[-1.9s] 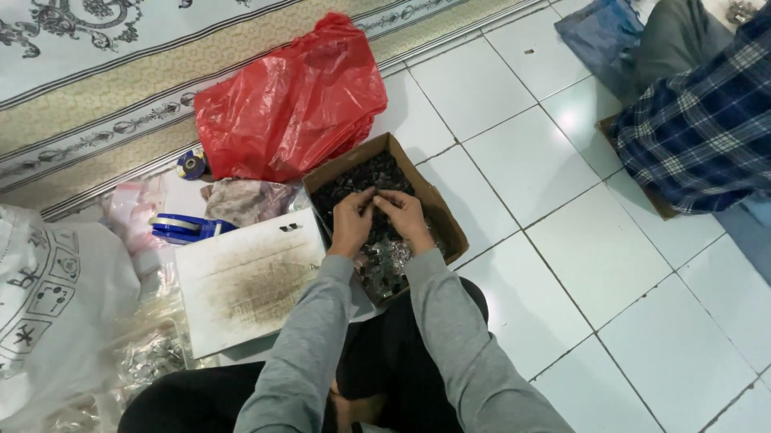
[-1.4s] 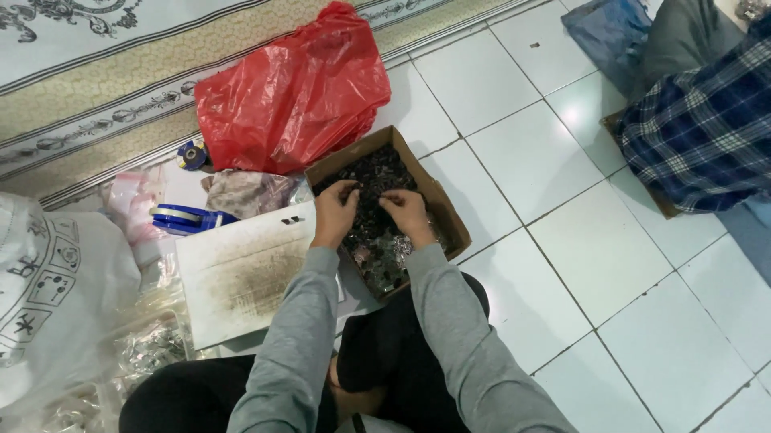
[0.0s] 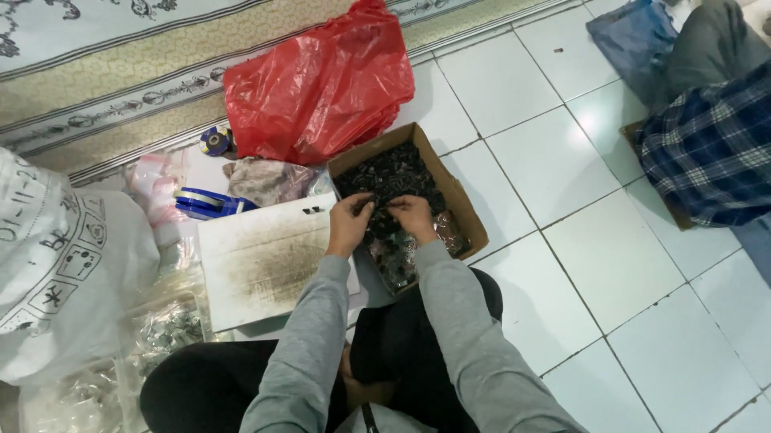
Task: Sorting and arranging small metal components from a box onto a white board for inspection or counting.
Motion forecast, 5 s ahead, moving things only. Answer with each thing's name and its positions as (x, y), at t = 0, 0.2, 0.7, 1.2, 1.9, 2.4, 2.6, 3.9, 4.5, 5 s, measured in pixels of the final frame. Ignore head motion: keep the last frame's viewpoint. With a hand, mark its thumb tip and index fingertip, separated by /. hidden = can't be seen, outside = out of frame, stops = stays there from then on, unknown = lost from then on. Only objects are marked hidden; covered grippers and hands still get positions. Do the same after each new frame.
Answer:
small black metal component: (369, 203) (374, 205) (397, 229) (398, 261) (393, 279) (411, 279) (393, 280) (301, 216) stops
left hand: (369, 205)/(369, 197) (372, 210)/(372, 202) (393, 239)/(394, 227) (393, 268)/(396, 258) (389, 285)/(391, 275) (407, 282)/(408, 272) (389, 287)/(389, 278) (297, 221)/(298, 214) (298, 221)/(299, 213) (298, 221)/(292, 211)
right hand: (389, 209)/(391, 202) (401, 201)/(401, 196) (404, 228)/(404, 225) (405, 269)/(403, 265) (395, 288)/(392, 285) (418, 286)/(415, 282) (398, 285)/(395, 278) (375, 233)/(372, 227) (381, 226)/(379, 221) (392, 220)/(392, 213)

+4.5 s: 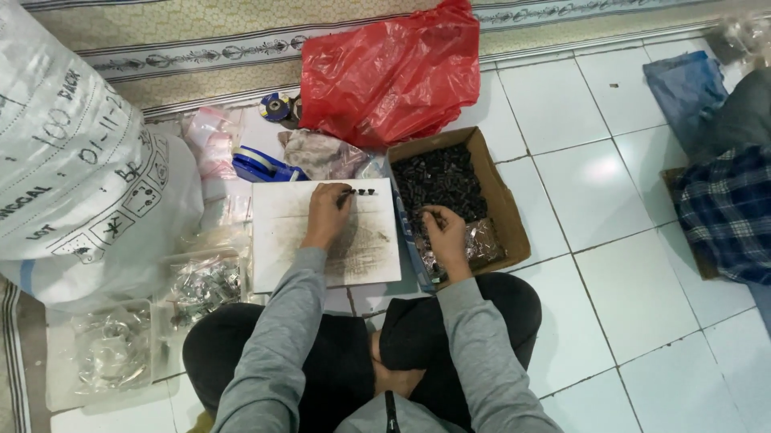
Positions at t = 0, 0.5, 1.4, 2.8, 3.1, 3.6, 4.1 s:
left hand: (349, 196)/(350, 188) (352, 196)/(348, 185) (412, 181)/(413, 179) (411, 198)/(411, 191) (407, 200)/(407, 194) stops
right hand: (427, 216)/(424, 210) (438, 212)/(437, 206) (446, 195)/(447, 182) (431, 206)/(426, 202) (425, 203)/(424, 204) (408, 182)/(409, 185) (406, 187)/(406, 185)

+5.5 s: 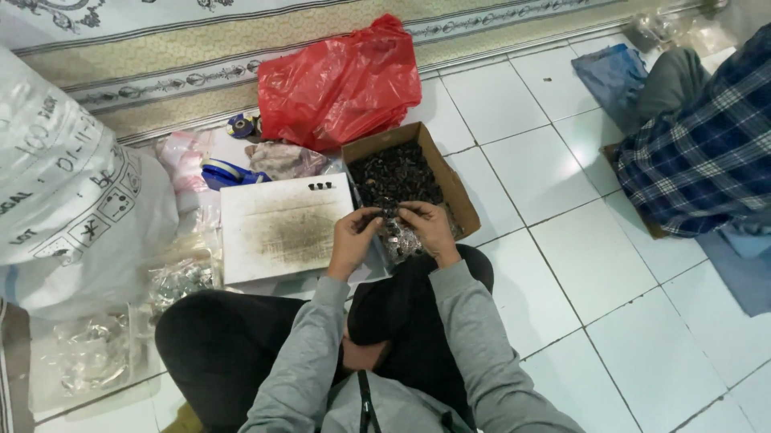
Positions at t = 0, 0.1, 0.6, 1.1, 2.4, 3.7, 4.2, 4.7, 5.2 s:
small black metal component: (387, 212) (388, 217) (383, 233) (373, 244) (351, 263) (300, 196) (300, 177) stops
left hand: (380, 220)/(379, 211) (382, 227)/(382, 217) (377, 245)/(376, 233) (369, 254)/(368, 244) (347, 270)/(348, 263) (303, 200)/(301, 195) (299, 182)/(301, 176) stops
right hand: (399, 211)/(401, 206) (400, 215)/(401, 209) (388, 237)/(388, 233) (376, 253)/(377, 251) (354, 271)/(352, 270) (382, 228)/(380, 221) (346, 210)/(346, 204) (308, 179)/(304, 176) (309, 178)/(306, 177)

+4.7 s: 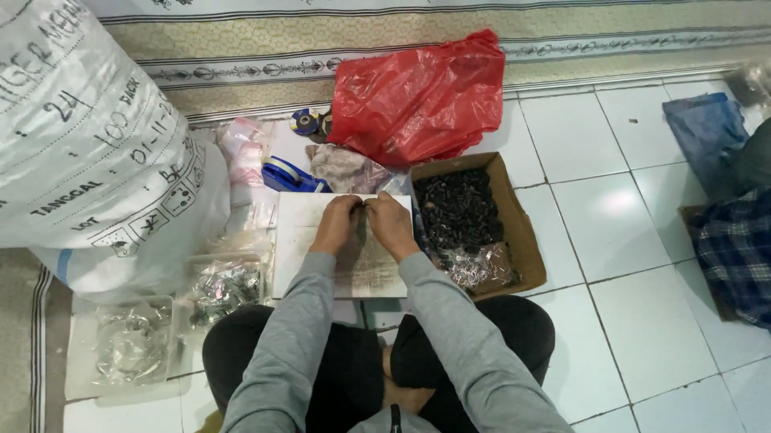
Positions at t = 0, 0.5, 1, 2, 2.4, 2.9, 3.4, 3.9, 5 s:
left hand: (356, 212)/(362, 203) (356, 213)/(363, 203) (358, 214)/(362, 203) (363, 212)/(367, 203) (362, 213)/(365, 202) (367, 215)/(364, 198) (437, 229)/(436, 226) (429, 212)/(429, 217) (438, 243)/(438, 235)
right hand: (370, 210)/(366, 205) (370, 208)/(367, 204) (379, 210)/(375, 201) (448, 222)/(445, 214) (453, 223)/(451, 215) (467, 226)/(468, 215) (467, 238)/(467, 229) (451, 212)/(446, 212) (463, 229)/(468, 222)

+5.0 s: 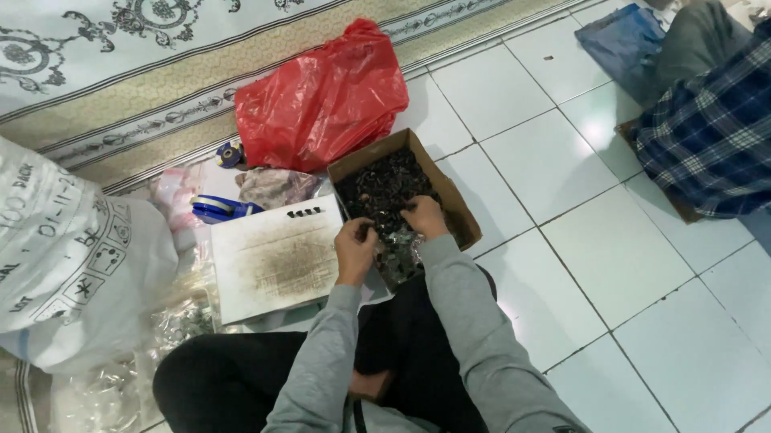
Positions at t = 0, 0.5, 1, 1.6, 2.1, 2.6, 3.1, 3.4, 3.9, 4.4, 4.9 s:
small black metal component: hidden hidden hidden (377, 193) (391, 218) (373, 253) (349, 292) (335, 301) (315, 297) (313, 255) (313, 222)
left hand: (370, 230)/(371, 223) (379, 246)/(381, 239) (379, 242)/(381, 236) (375, 238)/(374, 231) (375, 230)/(375, 222) (373, 255)/(372, 246) (353, 283)/(355, 274) (342, 292)/(344, 284) (321, 290)/(323, 282) (293, 296)/(289, 282) (299, 289)/(301, 277)
right hand: (406, 209)/(412, 202) (381, 212)/(377, 206) (372, 207)/(367, 201) (378, 196)/(379, 194) (395, 217)/(397, 212) (379, 247)/(379, 246) (360, 283)/(358, 287) (345, 296)/(344, 297) (328, 298)/(325, 287) (329, 250)/(327, 245) (324, 218)/(324, 215)

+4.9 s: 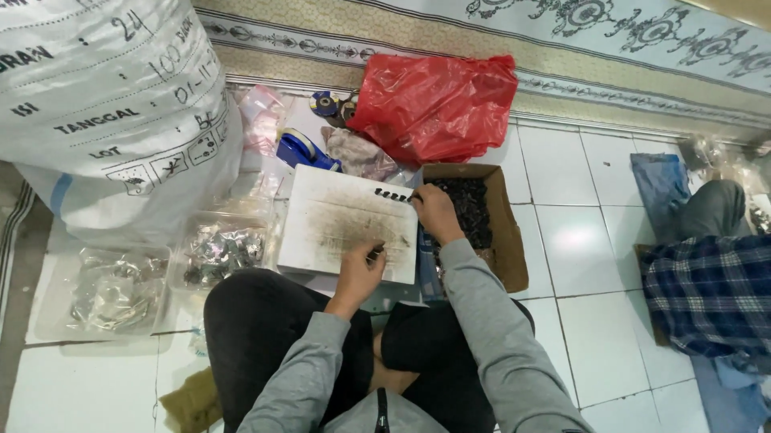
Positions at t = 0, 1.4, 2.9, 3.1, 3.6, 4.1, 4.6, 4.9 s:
left hand: (383, 252)/(382, 243) (387, 251)/(385, 243) (454, 207)/(453, 208) (458, 204)/(458, 202) (452, 210)/(449, 206) (459, 205)/(455, 203) (477, 203)/(473, 197) (483, 211)/(479, 202)
right hand: (414, 199)/(413, 197) (417, 205)/(418, 191) (472, 219)/(467, 210) (477, 211)/(474, 207) (475, 189)/(474, 192) (466, 196)/(463, 200) (483, 194)/(480, 192) (502, 211)/(502, 205)

